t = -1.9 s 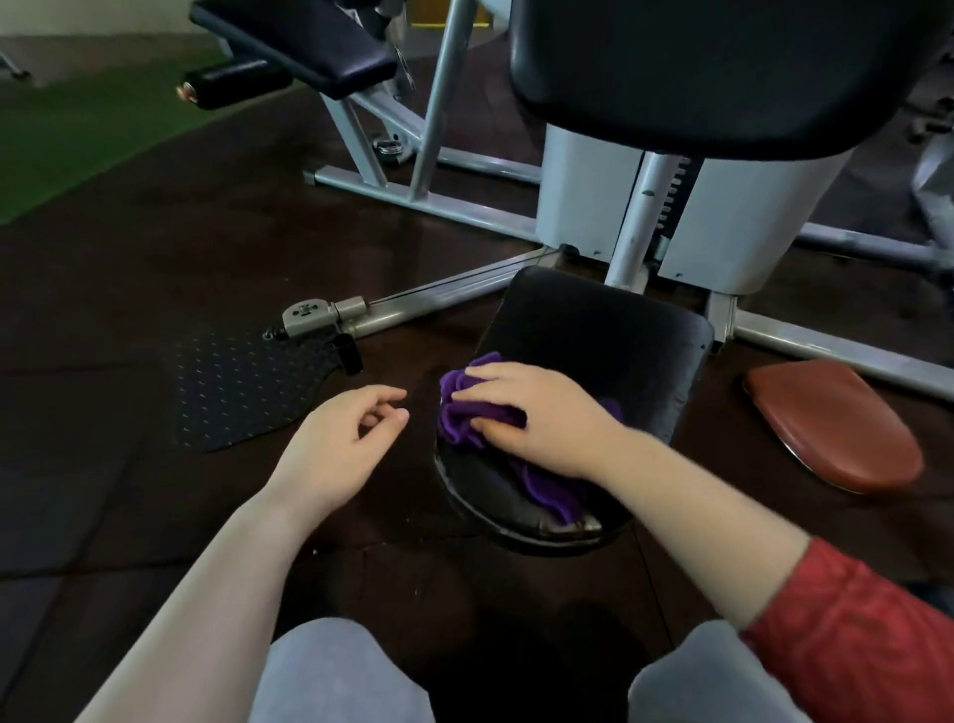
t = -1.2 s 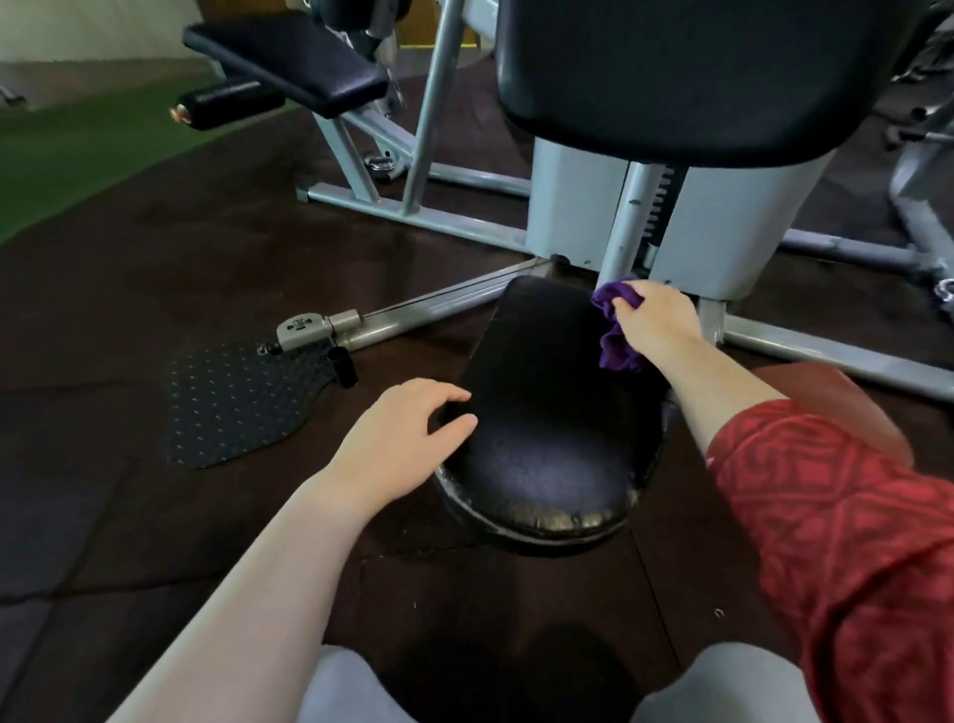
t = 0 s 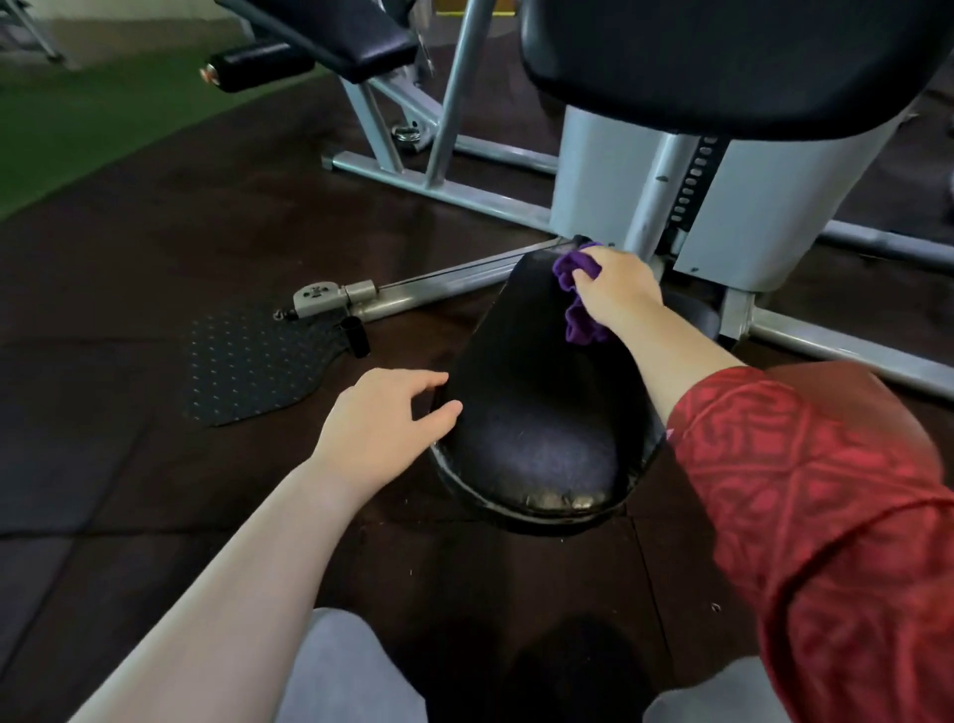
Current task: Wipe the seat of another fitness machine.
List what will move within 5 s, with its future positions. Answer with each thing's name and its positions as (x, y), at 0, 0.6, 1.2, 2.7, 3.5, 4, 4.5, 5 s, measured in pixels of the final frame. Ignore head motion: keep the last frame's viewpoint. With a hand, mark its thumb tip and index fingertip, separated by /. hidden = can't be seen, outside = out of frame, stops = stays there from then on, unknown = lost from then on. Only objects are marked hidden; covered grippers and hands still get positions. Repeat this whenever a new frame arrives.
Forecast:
purple towel: (580, 295) (465, 426) (534, 446) (608, 311) (688, 334) (738, 327) outside hidden
left hand: (456, 400)/(449, 370) (389, 400)/(396, 379) (452, 387)/(456, 361) (479, 392)/(461, 345) (531, 381)/(522, 334) (639, 318)/(618, 267) unknown
right hand: (580, 270)/(582, 256) (450, 439)/(428, 414) (526, 459)/(501, 428) (603, 297)/(597, 280) (683, 317)/(673, 295) (734, 265)/(720, 250) outside unknown

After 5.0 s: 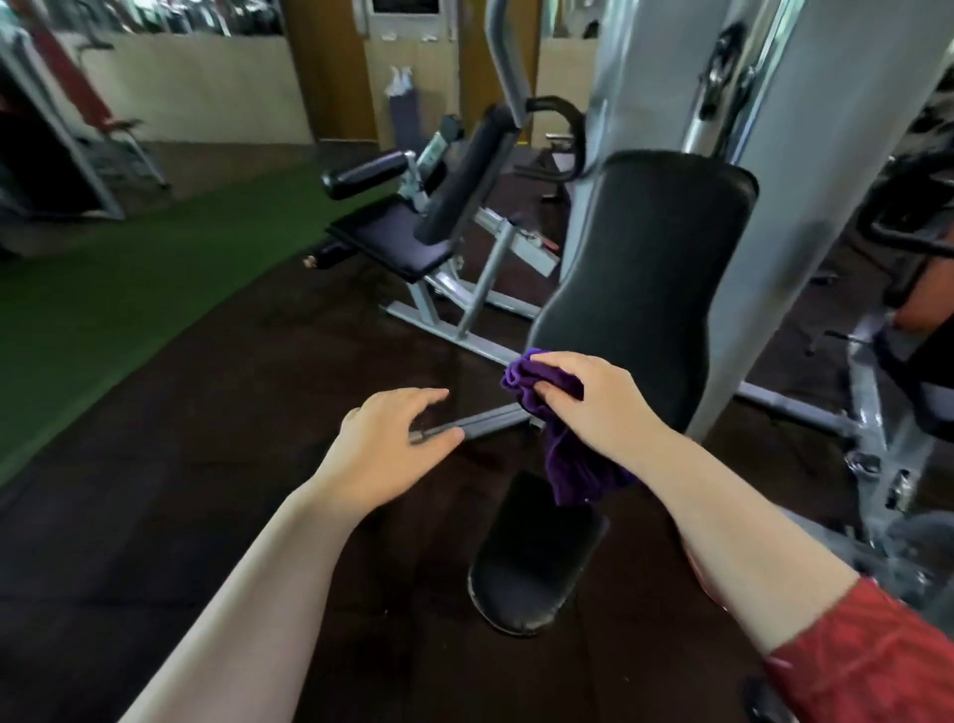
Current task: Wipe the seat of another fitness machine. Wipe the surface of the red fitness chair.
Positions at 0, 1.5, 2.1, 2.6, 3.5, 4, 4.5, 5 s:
purple towel: (563, 429) outside outside hidden hidden outside outside outside
left hand: (461, 425)/(449, 381) outside unknown
right hand: (539, 390)/(526, 363) outside unknown

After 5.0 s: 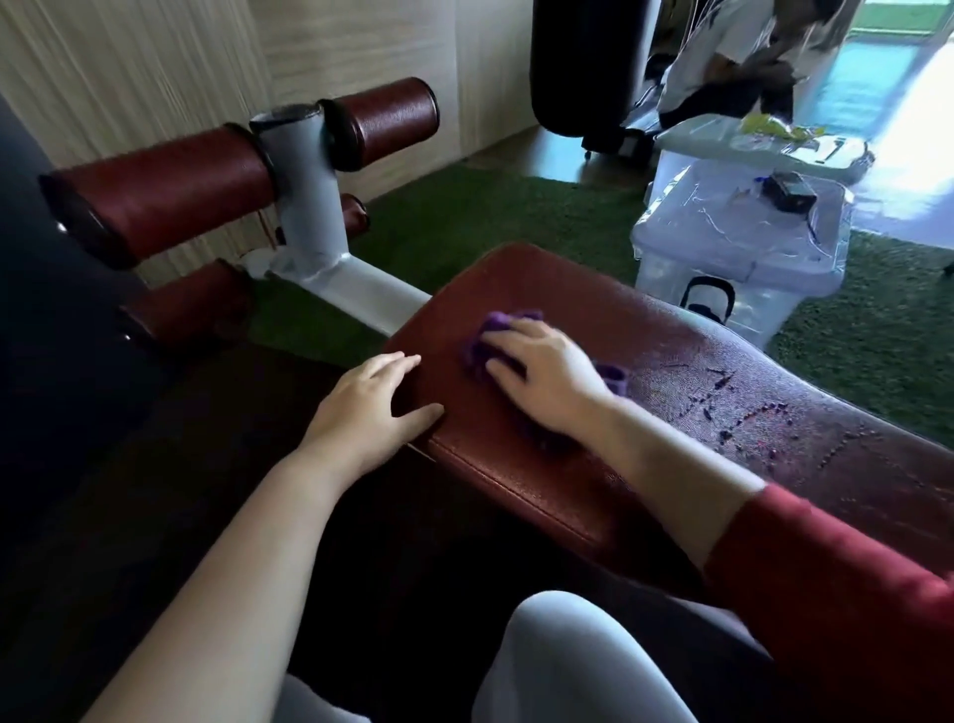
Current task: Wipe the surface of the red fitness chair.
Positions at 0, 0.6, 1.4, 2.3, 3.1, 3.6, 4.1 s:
purple towel: (514, 358) (482, 334) (470, 310) (495, 286) (599, 333) (736, 361) (729, 494)
left hand: (440, 402)/(418, 352) (420, 401)/(386, 344) (401, 406)/(363, 362) (411, 416)/(360, 363) (508, 383)/(487, 337) (592, 419)/(565, 370) (594, 418)/(568, 369)
right hand: (494, 363)/(491, 341) (461, 328)/(454, 303) (448, 304)/(444, 284) (477, 265)/(481, 254) (578, 335)/(574, 313) (722, 346)/(717, 323) (738, 517)/(707, 478)

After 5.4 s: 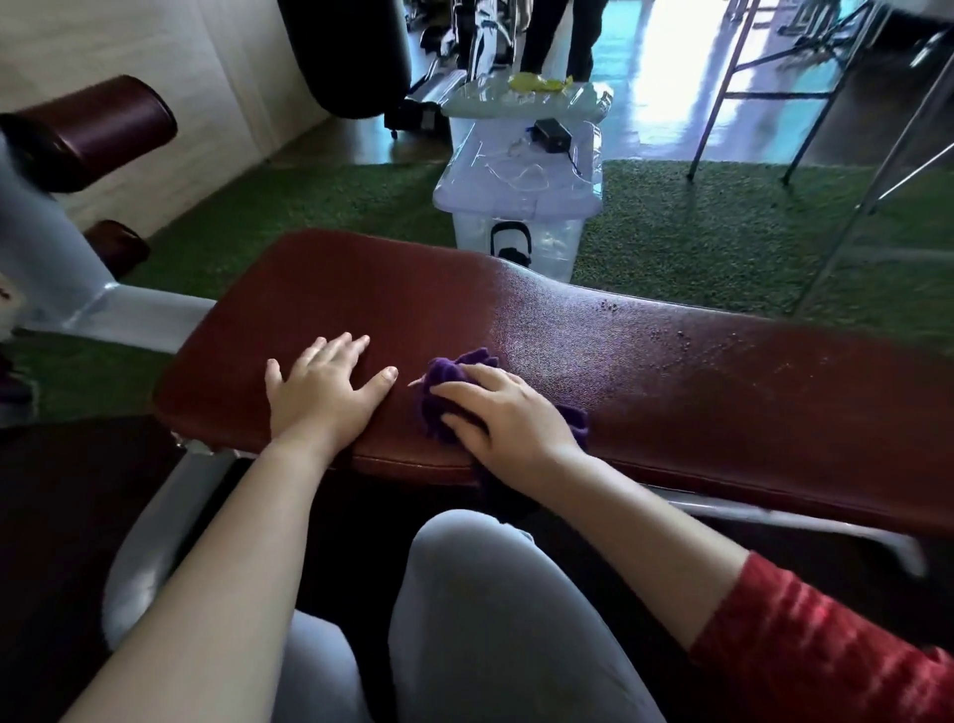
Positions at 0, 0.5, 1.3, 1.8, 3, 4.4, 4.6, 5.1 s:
purple towel: (471, 413) (563, 353) (591, 352) (679, 365) (823, 428) (758, 385) (766, 345) (891, 426)
left hand: (390, 365)/(363, 332) (504, 319)/(490, 297) (523, 333)/(497, 305) (524, 332)/(498, 307) (693, 361)/(684, 344) (694, 378)/(669, 344) stops
right hand: (447, 416)/(437, 388) (551, 347)/(546, 328) (581, 344)/(574, 326) (673, 351)/(672, 334) (821, 413)/(811, 389) (749, 365)/(740, 344) (764, 333)/(754, 313) (889, 419)/(884, 398)

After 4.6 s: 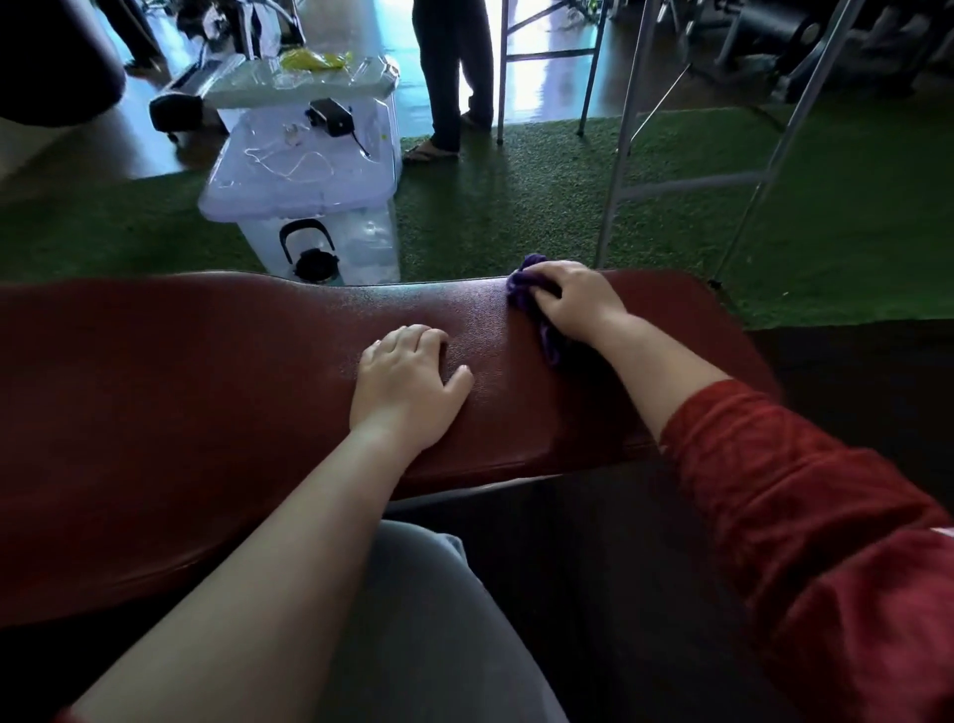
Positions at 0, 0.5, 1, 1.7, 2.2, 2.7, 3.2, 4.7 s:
purple towel: (540, 304) (652, 354) (709, 379) (615, 427) (683, 321) (563, 333) (514, 300) (160, 316)
left hand: (464, 361)/(443, 332) (464, 362)/(442, 332) (463, 362)/(440, 333) (462, 362)/(442, 332) (465, 362)/(443, 331) (463, 361)/(442, 328) (350, 350)/(338, 311) outside
right hand: (533, 293)/(522, 275) (648, 349)/(643, 330) (705, 364)/(701, 336) (609, 429)/(602, 395) (671, 302)/(670, 289) (559, 350)/(544, 325) (497, 294)/(495, 283) (128, 285)/(147, 275)

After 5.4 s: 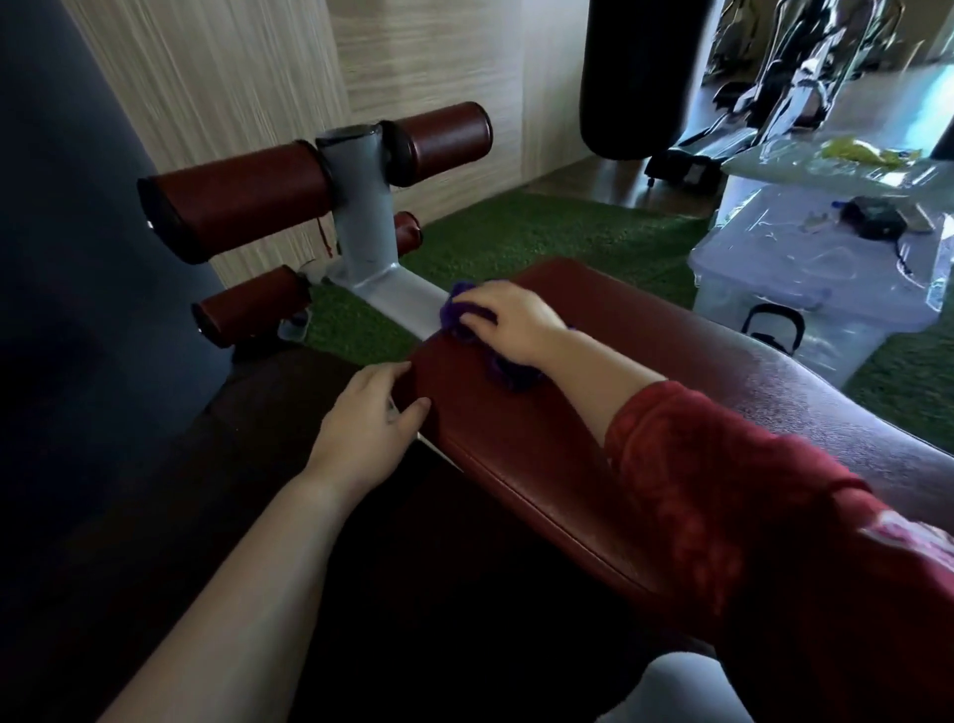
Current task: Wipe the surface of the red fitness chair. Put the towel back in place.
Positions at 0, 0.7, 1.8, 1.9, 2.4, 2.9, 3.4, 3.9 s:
purple towel: (480, 328) (535, 340) (574, 197) (623, 100) hidden hidden hidden hidden
left hand: (426, 394)/(408, 359) (392, 405)/(383, 373) (400, 144)/(411, 132) (425, 20)/(438, 19) unknown
right hand: (469, 317)/(458, 300) (524, 329)/(518, 308) (543, 141)/(531, 129) (596, 31)/(578, 26) unknown

